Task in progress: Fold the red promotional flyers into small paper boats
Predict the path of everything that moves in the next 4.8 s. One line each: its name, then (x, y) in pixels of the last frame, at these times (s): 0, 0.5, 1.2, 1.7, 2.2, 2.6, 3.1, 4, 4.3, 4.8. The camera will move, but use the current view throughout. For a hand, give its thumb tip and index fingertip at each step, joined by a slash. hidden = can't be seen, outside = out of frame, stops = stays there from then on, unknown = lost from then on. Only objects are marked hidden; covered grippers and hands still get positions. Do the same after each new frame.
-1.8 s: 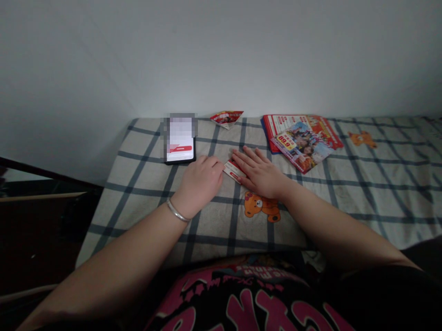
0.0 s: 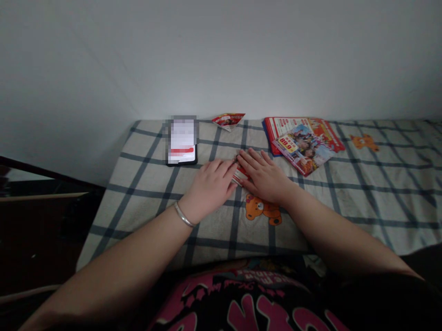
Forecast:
left hand: (234, 183)/(237, 166) (236, 181)/(237, 166) (224, 179)/(223, 177) (222, 172)/(226, 163) (224, 169)/(226, 166) (221, 167)/(225, 164) (222, 163)/(222, 165) (224, 168)/(225, 163) (230, 176)/(236, 168) (238, 174)/(238, 160)
right hand: (239, 181)/(236, 158) (245, 179)/(245, 168) (255, 176)/(257, 177) (249, 174)/(243, 163) (245, 176)/(238, 161) (251, 163)/(243, 159) (252, 161)/(244, 160) (248, 173)/(236, 168) (246, 175)/(239, 172) (242, 171)/(242, 164)

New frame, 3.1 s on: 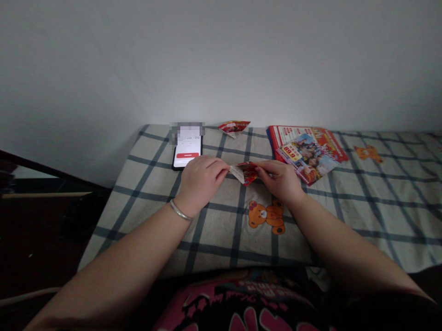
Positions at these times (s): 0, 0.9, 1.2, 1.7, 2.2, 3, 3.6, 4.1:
left hand: (227, 170)/(227, 171) (229, 174)/(230, 169) (234, 182)/(240, 175) (242, 180)/(242, 166) (241, 180)/(239, 162) (227, 179)/(224, 176) (235, 187)/(240, 185) (234, 185)/(235, 183)
right hand: (257, 169)/(249, 167) (252, 179)/(241, 175) (250, 181)/(243, 179) (246, 178)/(246, 171) (247, 179)/(246, 170) (252, 180)/(245, 170) (246, 183)/(244, 175) (246, 183)/(242, 180)

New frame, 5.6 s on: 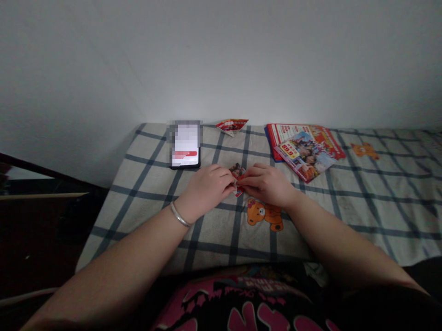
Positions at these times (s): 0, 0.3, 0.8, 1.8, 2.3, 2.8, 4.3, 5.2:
left hand: (235, 188)/(232, 184) (230, 186)/(228, 184) (230, 181)/(225, 182) (229, 181)/(223, 182) (231, 177)/(229, 174) (232, 177)/(230, 176) (232, 181)/(227, 186) (234, 178)/(232, 177)
right hand: (242, 187)/(237, 187) (247, 188)/(242, 189) (249, 181)/(249, 185) (252, 184)/(258, 187) (244, 174)/(248, 175) (246, 182)/(246, 174) (249, 184)/(249, 184) (250, 177)/(246, 177)

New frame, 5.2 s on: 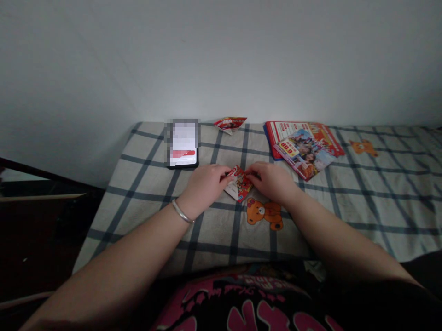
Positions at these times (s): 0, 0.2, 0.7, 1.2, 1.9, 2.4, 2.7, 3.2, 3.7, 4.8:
right hand: (249, 176)/(245, 176) (247, 176)/(243, 173) (243, 180)/(237, 173) (242, 178)/(235, 170) (242, 177)/(237, 170) (241, 177)/(236, 167) (243, 174)/(237, 166) (241, 173)/(237, 166) (246, 179)/(238, 179) (264, 179)/(250, 183)

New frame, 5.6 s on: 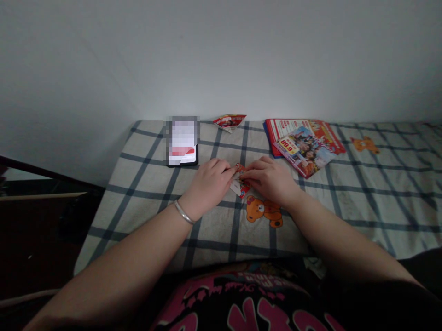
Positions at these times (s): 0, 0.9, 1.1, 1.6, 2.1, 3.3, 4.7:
left hand: (232, 179)/(236, 171) (231, 184)/(229, 185) (229, 187)/(229, 185) (226, 185)/(229, 183) (235, 180)/(239, 166) (236, 180)/(237, 168) (228, 172)/(232, 173)
right hand: (246, 179)/(240, 179) (250, 173)/(247, 175) (249, 174)/(247, 175) (250, 174)/(246, 175) (249, 173)/(243, 166) (245, 186)/(241, 170) (248, 183)/(247, 183)

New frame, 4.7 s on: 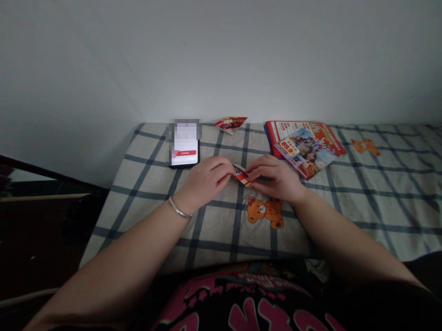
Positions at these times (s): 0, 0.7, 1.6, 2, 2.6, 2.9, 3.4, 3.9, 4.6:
left hand: (230, 174)/(233, 174) (233, 182)/(236, 183) (234, 185)/(238, 178) (228, 180)/(236, 174) (229, 183)/(235, 173) (232, 179)/(234, 177) (232, 181)/(228, 181) (231, 175)/(226, 178) (232, 174)/(227, 174)
right hand: (249, 184)/(248, 184) (249, 175)/(241, 170) (252, 172)/(245, 169) (248, 185)/(242, 173) (248, 183)/(247, 182) (250, 182)/(248, 182) (248, 180)/(251, 183) (247, 177)/(248, 178) (248, 168)/(245, 169)

